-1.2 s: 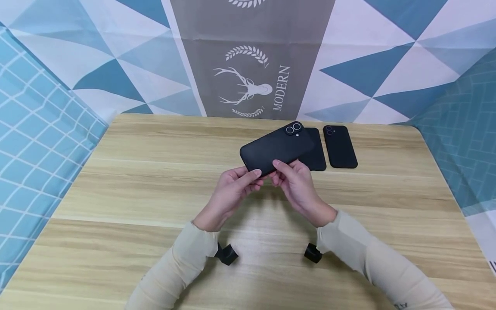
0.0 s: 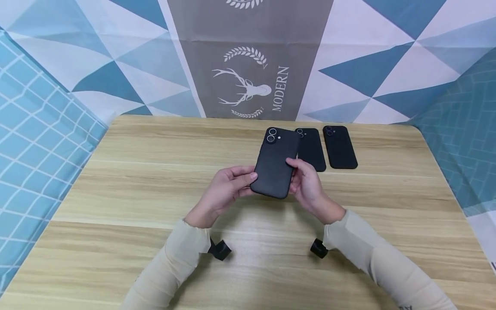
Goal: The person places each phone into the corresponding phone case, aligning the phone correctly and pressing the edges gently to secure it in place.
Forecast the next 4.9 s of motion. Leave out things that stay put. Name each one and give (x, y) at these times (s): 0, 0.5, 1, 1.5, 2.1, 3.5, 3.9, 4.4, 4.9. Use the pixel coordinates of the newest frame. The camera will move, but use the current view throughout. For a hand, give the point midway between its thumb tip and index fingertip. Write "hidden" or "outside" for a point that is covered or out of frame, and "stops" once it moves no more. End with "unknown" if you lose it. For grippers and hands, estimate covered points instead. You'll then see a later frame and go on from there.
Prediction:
phone in black case: (276, 163) (266, 154) (266, 154) (270, 155) (274, 153) (271, 150) (271, 150) (270, 150) hidden
left hand: (254, 173) (247, 168) (249, 161) (253, 160) (259, 160) (258, 156) stops
right hand: (281, 165) (269, 167) (270, 168) (282, 158) (284, 156) (280, 153) stops

